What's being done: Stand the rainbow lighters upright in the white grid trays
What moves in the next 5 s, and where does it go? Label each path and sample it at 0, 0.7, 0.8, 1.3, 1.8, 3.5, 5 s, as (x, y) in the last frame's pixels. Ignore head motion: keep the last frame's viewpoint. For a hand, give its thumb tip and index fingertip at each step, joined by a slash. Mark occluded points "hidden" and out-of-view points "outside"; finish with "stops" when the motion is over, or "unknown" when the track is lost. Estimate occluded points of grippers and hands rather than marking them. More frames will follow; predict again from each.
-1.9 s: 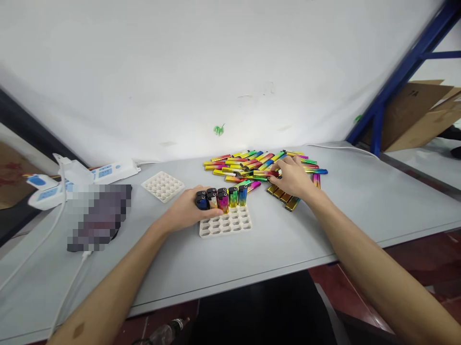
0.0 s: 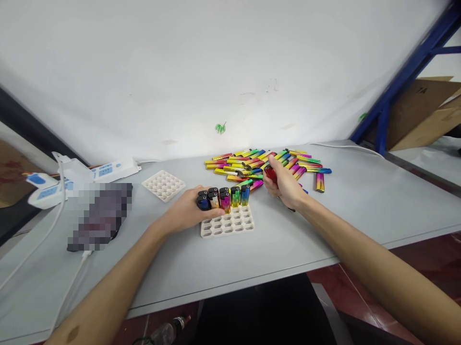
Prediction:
red and gold lighter: (271, 175) (265, 173) (263, 172) (235, 199) (232, 197) stops
right hand: (266, 157)/(274, 182) (264, 161)/(264, 176) (262, 171)/(266, 180) (242, 203)/(248, 192) (245, 192)/(245, 190) (254, 170)/(269, 179) (258, 169)/(264, 182)

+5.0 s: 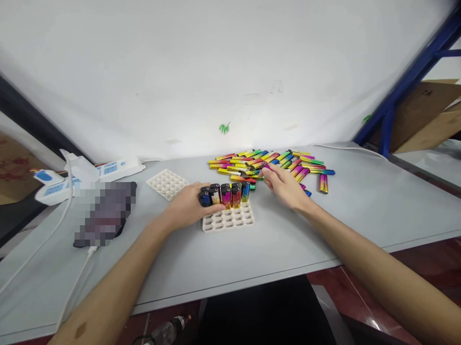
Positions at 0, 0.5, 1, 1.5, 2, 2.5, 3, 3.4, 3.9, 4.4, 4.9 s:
magenta and gold lighter: (268, 171) (273, 170) (257, 188) (255, 192) (263, 194) (253, 192) (245, 195) stops
blue and gold lighter: hidden hidden hidden hidden hidden hidden hidden (279, 187) (273, 188) (272, 188) (262, 180)
left hand: (226, 206)/(213, 200) (226, 206)/(214, 200) (226, 206)/(214, 199) (226, 206)/(216, 198) (226, 206)/(215, 198) (225, 210)/(215, 201) (222, 201)/(216, 190) (221, 201)/(216, 189) (221, 208)/(212, 202) stops
right hand: (263, 169)/(268, 182) (274, 157)/(262, 173) (257, 177)/(261, 180) (252, 189)/(259, 185) (250, 191)/(261, 191) (250, 198)/(256, 184) (245, 198)/(254, 190) (275, 172)/(283, 177) (269, 180)/(272, 183) (260, 196)/(272, 180) (259, 182)/(250, 170)

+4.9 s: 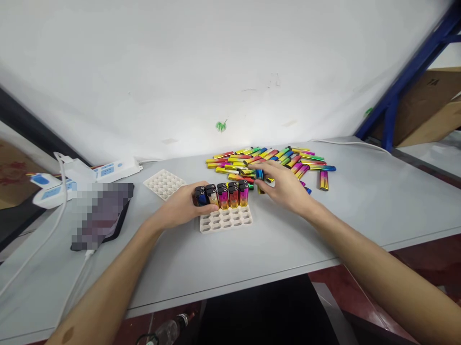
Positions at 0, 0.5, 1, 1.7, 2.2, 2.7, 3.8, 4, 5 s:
blue and gold lighter: (260, 178) (264, 167) (270, 175) (274, 173) (272, 171) (234, 194) (202, 202) stops
left hand: (217, 206)/(209, 202) (218, 206)/(208, 202) (217, 207)/(210, 202) (218, 206)/(210, 203) (215, 213)/(213, 202) (204, 213)/(206, 206) (211, 214)/(204, 205) stops
right hand: (257, 181)/(248, 168) (262, 168)/(258, 175) (267, 157)/(265, 181) (269, 156)/(276, 180) (273, 152)/(267, 173) (232, 191)/(239, 179) (289, 183)/(304, 199) (302, 181)/(315, 196) (278, 165)/(280, 178)

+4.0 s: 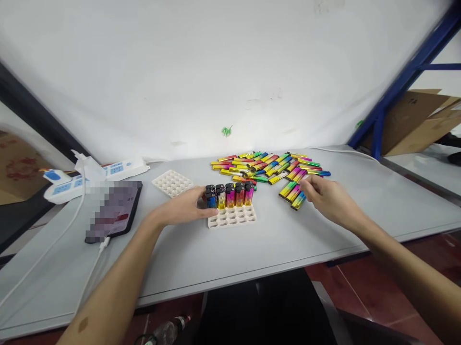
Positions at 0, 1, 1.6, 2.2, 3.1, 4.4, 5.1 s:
green and gold lighter: (287, 189) (287, 189) (287, 189) (287, 189) (287, 189) (283, 176) (292, 182)
right hand: (301, 183)/(313, 196) (281, 167)/(282, 179) (280, 174)/(288, 185) (286, 169)/(284, 192) (294, 166)/(300, 178) (282, 178)/(278, 177) (292, 169)/(297, 189)

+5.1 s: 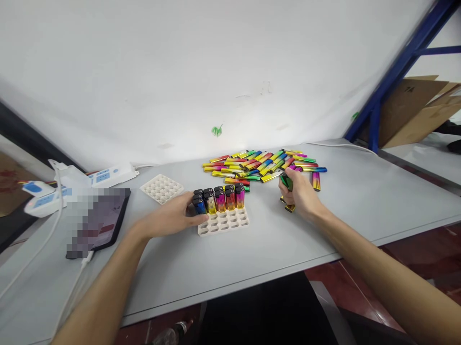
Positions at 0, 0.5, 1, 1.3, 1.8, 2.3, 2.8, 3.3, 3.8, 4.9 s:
green and gold lighter: (286, 182) (285, 181) (285, 179) (267, 188) (212, 208) stops
blue and gold lighter: (294, 201) (294, 201) (294, 201) (294, 201) (294, 201) (287, 200) (279, 200) (274, 176) (266, 177) (277, 179)
left hand: (209, 218)/(202, 209) (209, 218)/(204, 208) (209, 219)/(203, 210) (210, 219)/(204, 208) (212, 223)/(212, 209) (216, 217)/(210, 205) (215, 218)/(208, 206) (215, 217)/(207, 207) stops

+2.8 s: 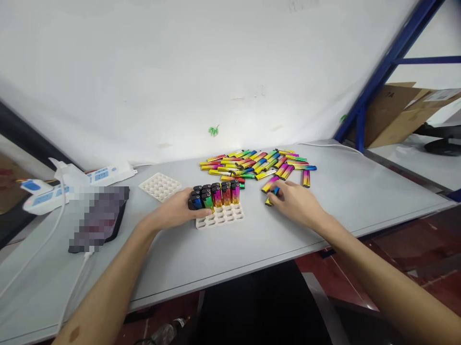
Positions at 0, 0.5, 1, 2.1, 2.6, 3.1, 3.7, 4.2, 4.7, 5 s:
blue and gold lighter: (272, 196) (267, 174) (259, 174) (270, 176) (267, 184) (223, 197) (219, 200) stops
left hand: (212, 212)/(205, 202) (212, 211)/(204, 203) (211, 212)/(205, 203) (211, 211)/(203, 205) (215, 213)/(210, 192) (216, 211)/(210, 179) (215, 213)/(208, 178) (216, 213)/(213, 194) (215, 214)/(209, 197) (213, 213)/(207, 199)
right hand: (271, 193)/(274, 191) (267, 181)/(265, 174) (254, 176)/(257, 176) (267, 166)/(270, 182) (256, 174)/(262, 185) (226, 194)/(229, 192) (221, 202)/(224, 202) (240, 162)/(253, 180) (262, 182)/(260, 180) (267, 186)/(262, 181)

